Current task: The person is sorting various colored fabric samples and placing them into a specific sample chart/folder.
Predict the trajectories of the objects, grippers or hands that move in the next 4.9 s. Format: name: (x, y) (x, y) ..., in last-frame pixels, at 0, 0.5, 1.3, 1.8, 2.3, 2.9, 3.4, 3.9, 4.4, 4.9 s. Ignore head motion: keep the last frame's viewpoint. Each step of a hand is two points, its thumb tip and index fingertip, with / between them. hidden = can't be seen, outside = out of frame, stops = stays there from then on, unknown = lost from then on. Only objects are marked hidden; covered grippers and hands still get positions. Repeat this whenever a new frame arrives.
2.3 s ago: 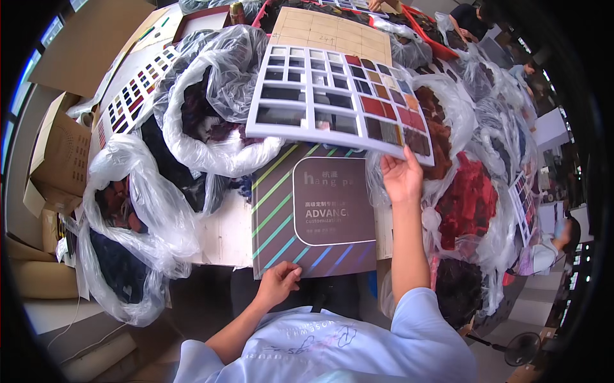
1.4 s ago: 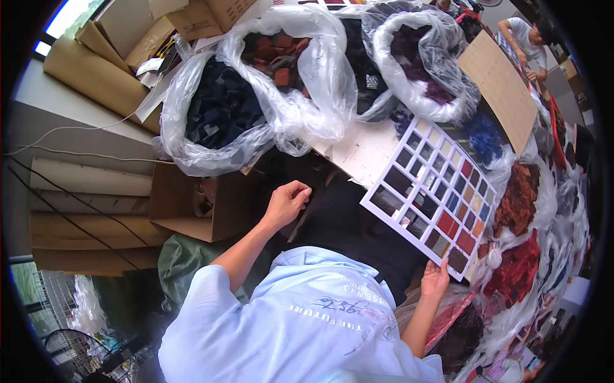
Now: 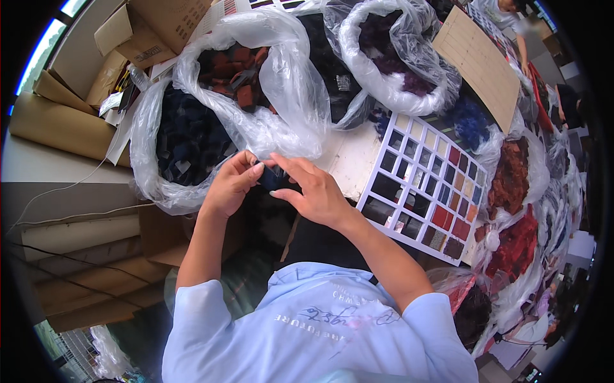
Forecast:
navy fabric swatch: (272, 177) (293, 191) (413, 186) (423, 138) (426, 137) (431, 141) stops
brown fabric swatch: hidden hidden (250, 83) (292, 116) (456, 125) (456, 147) (456, 150) hidden hidden hidden
left hand: (258, 164)/(253, 167) (197, 136)/(180, 137) (248, 97)/(236, 85) (262, 115)/(258, 107) (417, 112)/(416, 106) (432, 135)/(432, 131) (434, 139)/(432, 137) (429, 141)/(430, 137) (333, 92)/(335, 83) (328, 108)/(322, 105)
right hand: (277, 195)/(275, 156) (285, 194)/(291, 187) (413, 185)/(412, 179) (422, 134)/(424, 132) (422, 143)/(421, 144) (442, 172)/(443, 171) (440, 157)/(443, 144) (439, 163)/(439, 149) (438, 157)/(438, 148) (388, 76)/(387, 72)

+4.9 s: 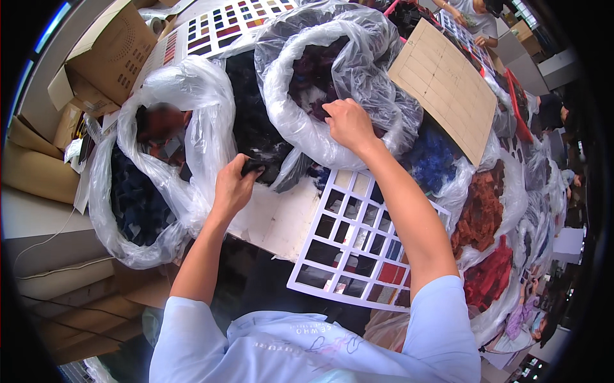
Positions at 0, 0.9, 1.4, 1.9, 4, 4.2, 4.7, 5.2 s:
black furry swatch: (252, 168) (222, 261) (203, 290) (201, 273) (370, 215) stops
purple furry swatch: hidden hidden hidden (279, 262) (382, 215) (383, 216) stops
blue furry swatch: hidden hidden hidden hidden hidden hidden (390, 139) (286, 188)
left hand: (257, 169)/(251, 165) (230, 259)/(229, 253) (207, 289)/(207, 284) (208, 272)/(203, 260) (393, 172)/(393, 168) (411, 148)/(412, 139) (386, 146)/(393, 130) (281, 194)/(281, 174)
right hand: (329, 119)/(328, 114) (250, 271)/(254, 271) (224, 291)/(225, 292) (289, 263)/(290, 257) (375, 228)/(371, 218) (362, 223)/(361, 210) (397, 218)/(397, 213) (458, 188)/(464, 179)

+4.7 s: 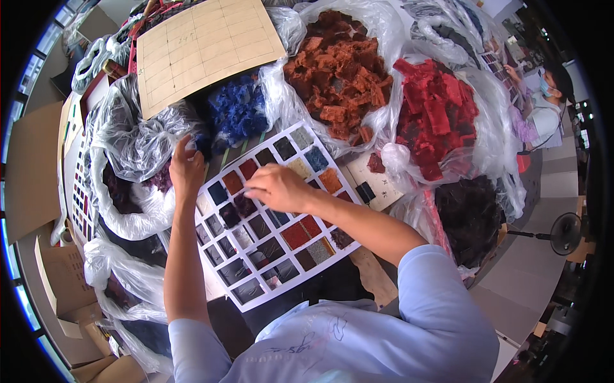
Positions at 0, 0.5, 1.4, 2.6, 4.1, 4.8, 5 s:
blue furry swatch: (195, 145) (179, 255) (197, 309) (200, 302) (242, 229) stops
rust furry swatch: hidden hidden hidden (333, 105) (255, 222) (260, 223) (260, 223)
left hand: (197, 153)/(190, 136) (178, 262)/(169, 251) (199, 315)/(189, 307) (202, 309)/(192, 300) (242, 234)/(244, 231) (342, 228)/(341, 219) (356, 225)/(355, 216)
right hand: (253, 191)/(254, 184) (304, 86)/(300, 74) (327, 79)/(322, 73) (331, 107)/(328, 102) (264, 223)/(262, 220) (422, 168)/(429, 165) (413, 167)/(418, 165)

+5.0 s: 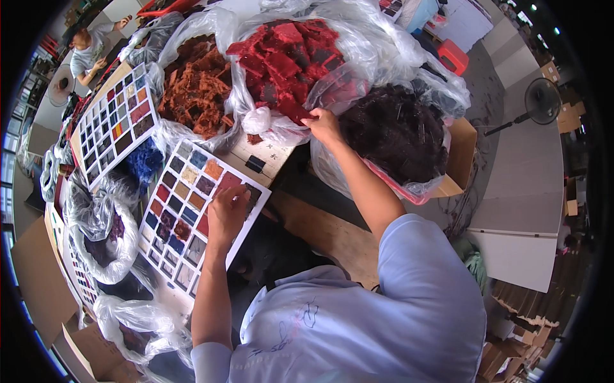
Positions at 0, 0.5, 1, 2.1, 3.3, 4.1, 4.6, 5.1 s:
white swatch chart with red samples: (195, 217) (195, 217) (195, 217) (195, 217) (195, 217) (198, 221) (238, 203) (306, 39)
large red swatch: (309, 118) (314, 187) (302, 184) (194, 245) (202, 239) (199, 248) stops
left hand: (246, 195)/(243, 188) (297, 186)/(299, 176) (288, 194)/(285, 185) (186, 251)/(184, 242) (201, 251)/(200, 237) (187, 284)/(187, 280) (238, 291)/(243, 289) (237, 278)/(241, 278)
right hand: (301, 120)/(309, 116) (328, 188)/(324, 180) (370, 141)/(381, 129) (229, 247)/(233, 242) (226, 263)/(216, 259) (239, 240)/(245, 235) (279, 222)/(275, 206) (354, 53)/(352, 46)

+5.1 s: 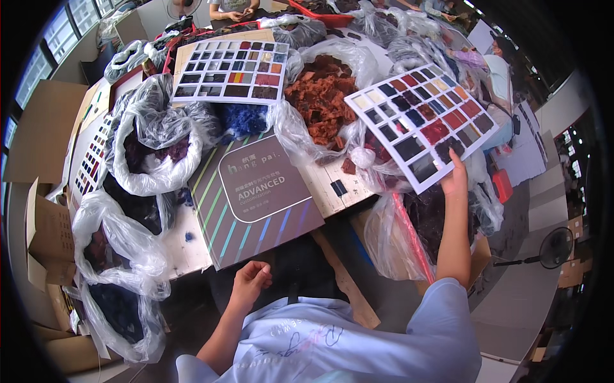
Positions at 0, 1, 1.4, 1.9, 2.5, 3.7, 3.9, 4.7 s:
white swatch chart with yellow-striped sample: (233, 70) (228, 69) (218, 92) (258, 206) stops
brown fabric swatch: hidden hidden hidden hidden hidden (159, 279) (193, 279) (228, 292)
left hand: (268, 267)/(269, 270) (248, 267)/(253, 273) (248, 266)/(252, 273) (214, 282)/(216, 282) (133, 308)/(129, 314) (159, 287)/(162, 287) (191, 287)/(193, 285) (224, 294)/(227, 292)
right hand: (451, 150)/(450, 144) (241, 87)/(233, 94) (267, 116)/(259, 119) (318, 231)/(310, 233) (308, 230)/(313, 241) (181, 277)/(187, 275) (184, 272)/(186, 273) (217, 287)/(216, 288)

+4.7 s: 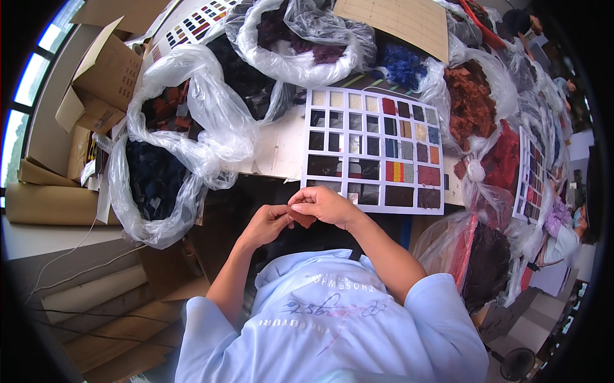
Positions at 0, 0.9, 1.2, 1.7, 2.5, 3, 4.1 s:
brown fabric swatch: (302, 216) (371, 107) stops
left hand: (295, 217)/(298, 216) (346, 95)/(338, 85) (366, 92)/(360, 81) (342, 104)/(351, 91) (342, 110)/(346, 98) (363, 127)/(354, 104) (238, 97)/(239, 88)
right hand: (296, 206)/(291, 206) (371, 103)/(372, 103) (367, 102)/(371, 101) (373, 117)/(370, 102) (369, 113)/(365, 108) (372, 119)/(364, 106) (308, 49)/(307, 51)

